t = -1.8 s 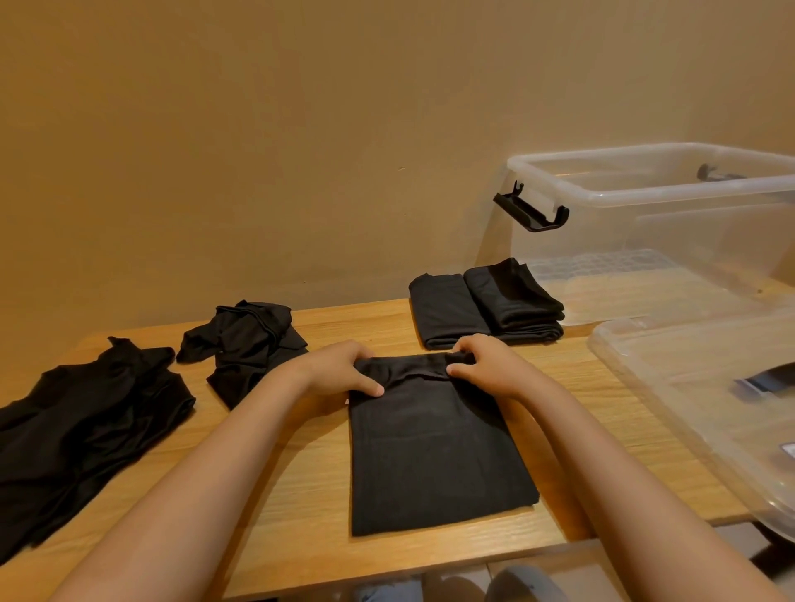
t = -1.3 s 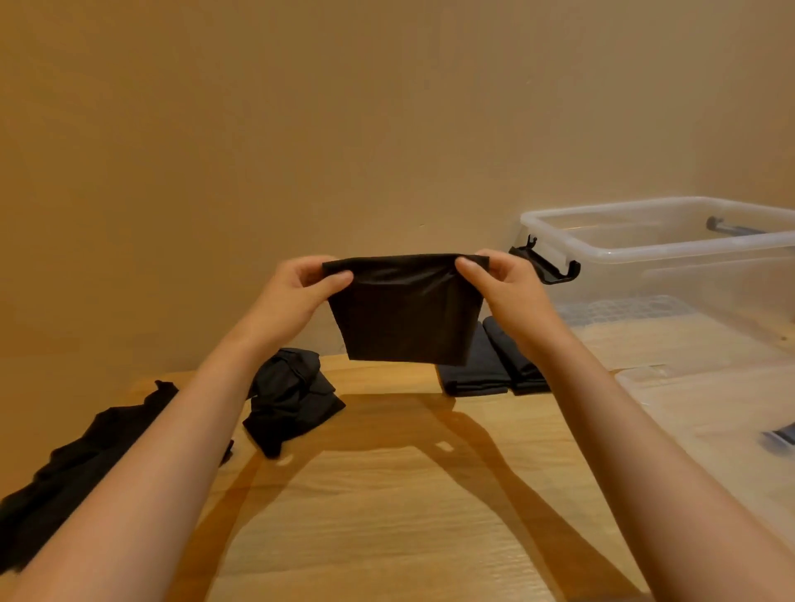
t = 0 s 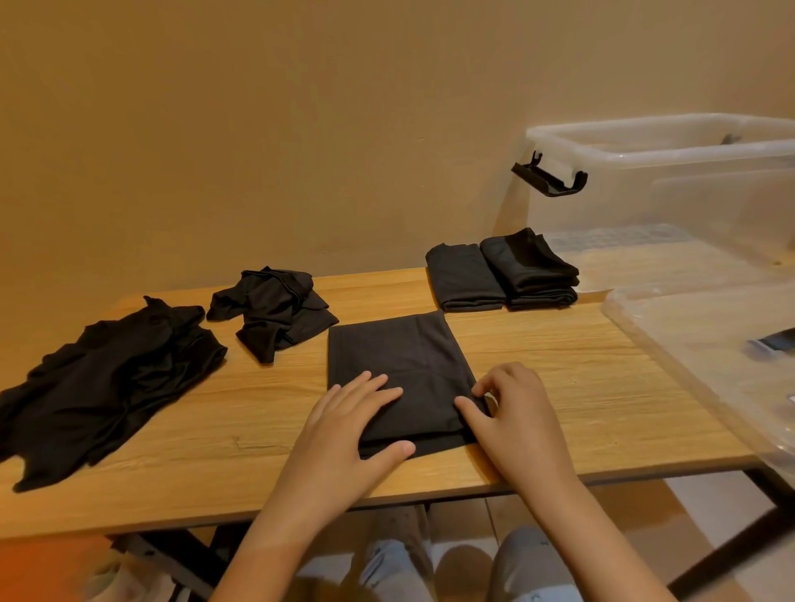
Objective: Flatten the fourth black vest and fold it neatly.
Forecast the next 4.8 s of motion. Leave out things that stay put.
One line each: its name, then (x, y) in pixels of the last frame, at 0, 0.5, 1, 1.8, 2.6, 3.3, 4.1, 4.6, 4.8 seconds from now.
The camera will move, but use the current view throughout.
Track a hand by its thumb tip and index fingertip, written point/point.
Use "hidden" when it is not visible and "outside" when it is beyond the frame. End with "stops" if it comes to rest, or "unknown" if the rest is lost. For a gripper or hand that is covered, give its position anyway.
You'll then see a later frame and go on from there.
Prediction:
folded black vest: (401, 380) (405, 380) (407, 384) (402, 383) (404, 425) (401, 390) (397, 391) (386, 395) (399, 398)
left hand: (416, 443)/(407, 376) (414, 444)/(404, 374) (375, 408)/(370, 414) (360, 454)/(365, 424) (357, 514)/(369, 472) (347, 348)/(356, 353) (349, 336)/(347, 336) (351, 369)/(354, 340) (374, 382)/(375, 358)
right hand: (457, 395)/(472, 395) (475, 376)/(483, 378) (429, 342)/(413, 323) (479, 399)/(476, 383) (464, 504)/(446, 455) (448, 337)/(445, 321) (446, 327)/(450, 312) (410, 377)/(410, 341) (402, 374)/(403, 345)

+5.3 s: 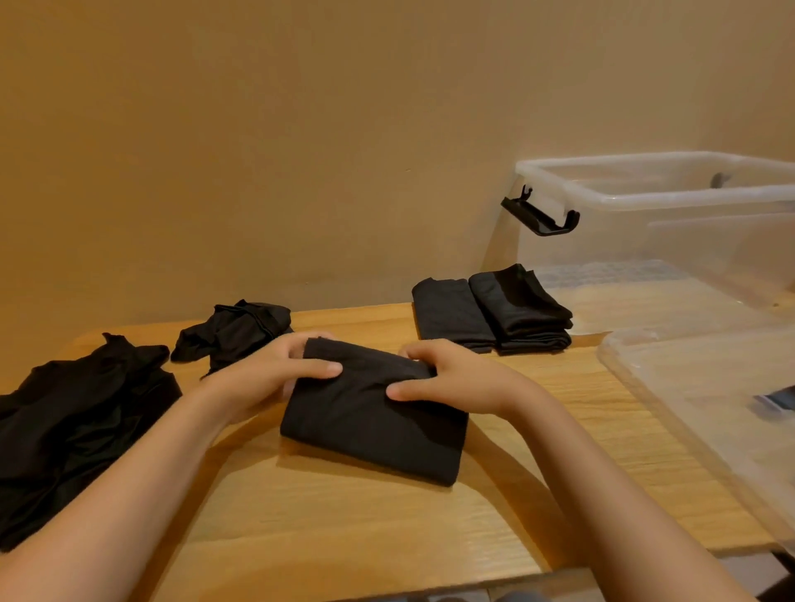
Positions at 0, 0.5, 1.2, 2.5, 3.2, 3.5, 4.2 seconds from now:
folded black vest: (375, 410) (446, 305) (443, 319) (437, 295) (498, 269) (501, 292) (506, 289)
left hand: (348, 377)/(354, 365) (455, 248)/(449, 238) (456, 268)/(440, 255) (444, 263)/(435, 247) (495, 238)/(494, 242) (495, 251)/(500, 262) (514, 234)/(512, 239)
right hand: (381, 383)/(392, 384) (460, 279)/(466, 273) (461, 296)/(472, 275) (442, 275)/(473, 235) (523, 267)/(544, 250) (527, 285)/(546, 267) (535, 285)/(547, 264)

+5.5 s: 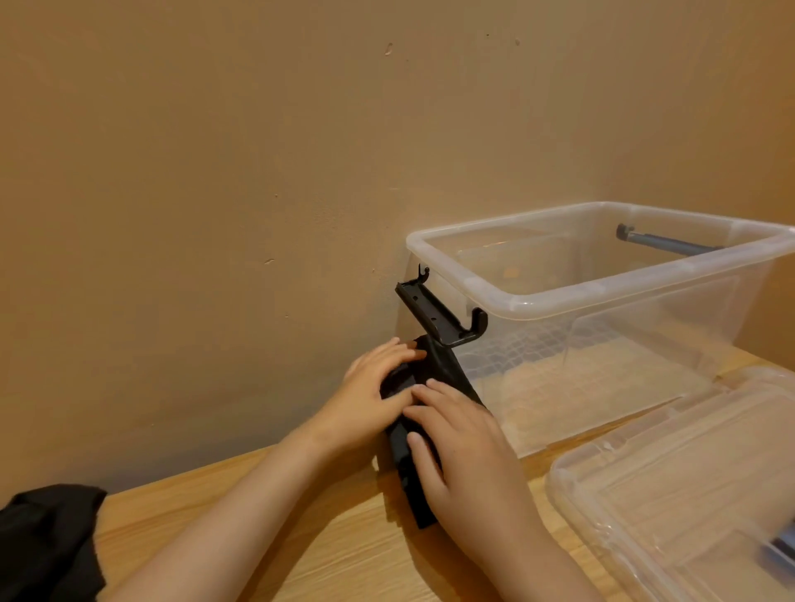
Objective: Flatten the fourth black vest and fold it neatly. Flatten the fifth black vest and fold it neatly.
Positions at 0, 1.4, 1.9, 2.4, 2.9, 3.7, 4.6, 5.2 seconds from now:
folded black vest: (425, 391) (436, 390) (445, 394) stops
black V-neck vest: (47, 546) (47, 546) (47, 546) (65, 535) (129, 526) (146, 586) (222, 572) (235, 584)
left hand: (420, 379)/(427, 347) (419, 395)/(415, 357) outside/(135, 531) outside outside outside/(171, 587) outside outside/(21, 591)
right hand: (413, 430)/(400, 411) (435, 469)/(428, 387) outside/(158, 581) outside (82, 589)/(134, 519) (203, 555)/(181, 560) (257, 481)/(249, 490) (271, 471)/(268, 459)

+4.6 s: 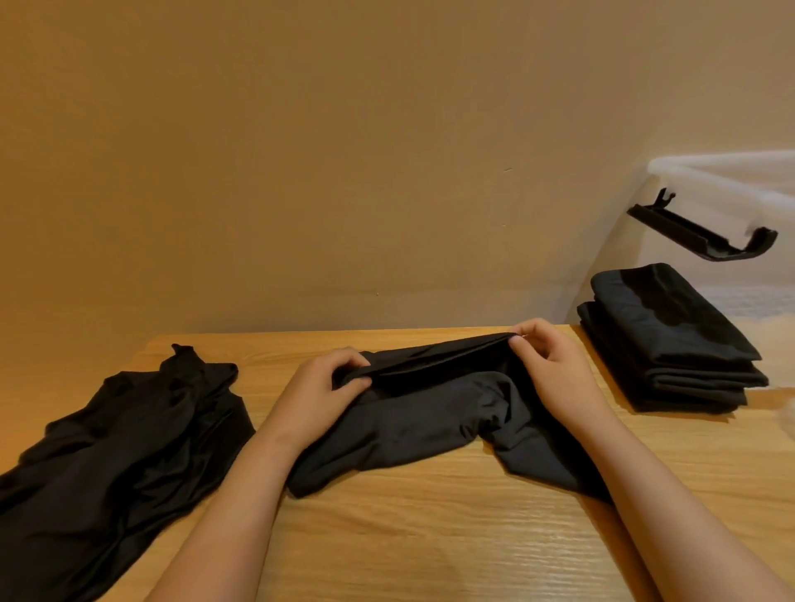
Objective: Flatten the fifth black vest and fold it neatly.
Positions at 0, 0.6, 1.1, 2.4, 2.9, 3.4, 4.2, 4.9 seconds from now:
black V-neck vest: (441, 403) (456, 412) (446, 404) (444, 405) (456, 459) (459, 450) (467, 374) hidden
left hand: (372, 380)/(378, 371) (380, 371)/(366, 354) (353, 343)/(349, 319) (414, 449)/(409, 424) (381, 364)/(393, 362) (394, 367)/(401, 373) (364, 199)/(357, 212) unknown
right hand: (510, 334)/(503, 340) (523, 330)/(518, 322) (510, 344)/(514, 304) (477, 432)/(468, 410) (495, 349)/(488, 358) (510, 341)/(510, 342) (565, 196)/(560, 203) unknown

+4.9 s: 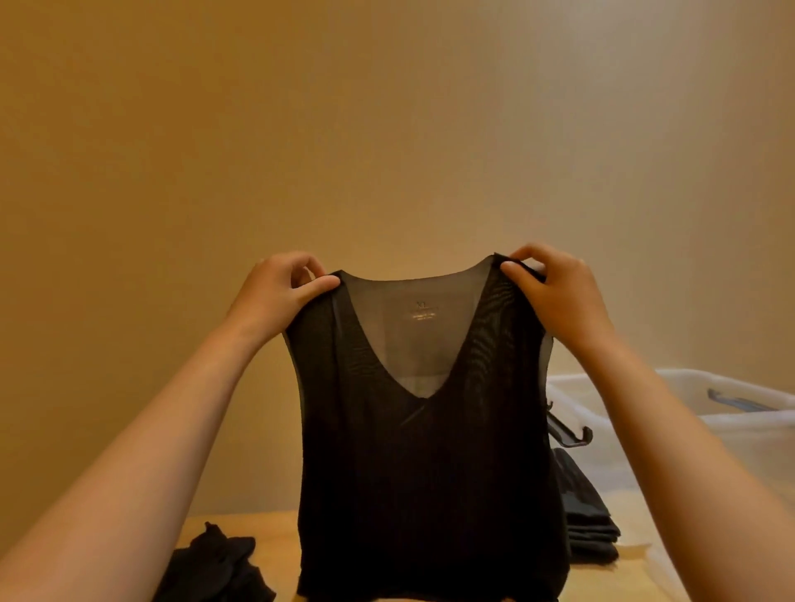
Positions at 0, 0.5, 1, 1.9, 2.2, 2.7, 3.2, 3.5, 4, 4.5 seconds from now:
black V-neck vest: (425, 459) (439, 504) (425, 493) (452, 402) (416, 434) (380, 520) (397, 561) (405, 584) (405, 599) outside
left hand: (339, 278)/(329, 287) (320, 300)/(313, 306) (305, 249)/(308, 257) (278, 19)/outside (303, 179)/(247, 98) (352, 428)/(323, 387) (361, 487)/(340, 458) (365, 513)/(352, 490) (367, 514)/(354, 493) (385, 570)/(373, 525)
right hand: (504, 260)/(504, 261) (506, 276)/(515, 283) (528, 233)/(533, 240) outside (544, 170)/(546, 96) (424, 415)/(447, 376) (429, 477)/(444, 447) (434, 500)/(446, 474) (433, 505)/(446, 487) (430, 522)/(436, 495)

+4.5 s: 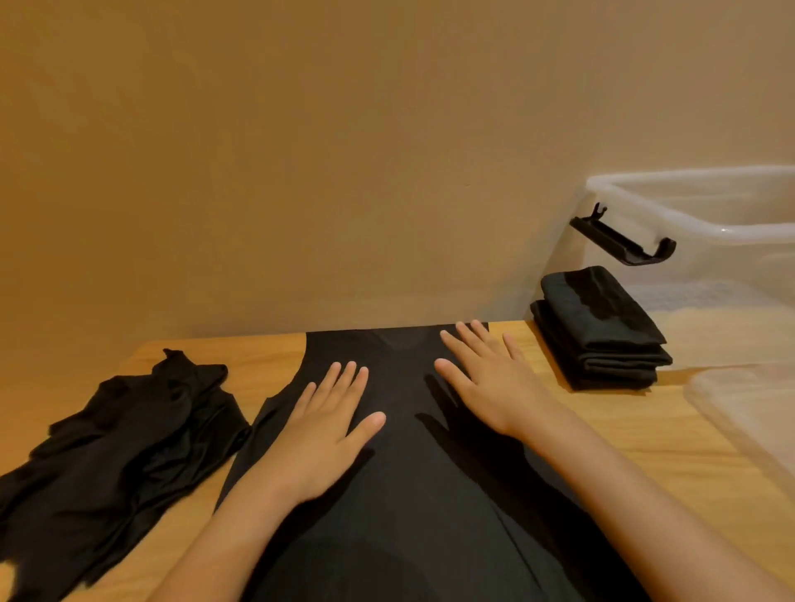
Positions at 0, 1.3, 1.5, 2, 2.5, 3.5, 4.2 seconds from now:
black V-neck vest: (416, 478) (425, 509) (422, 506) (431, 531) (431, 531) (432, 585) outside
left hand: (381, 407)/(365, 357) (405, 458)/(402, 405) (404, 459)/(402, 408) outside/(376, 583) outside outside outside
right hand: (438, 355)/(444, 323) (434, 449)/(429, 402) (435, 451)/(431, 407) outside/(488, 550) outside outside outside

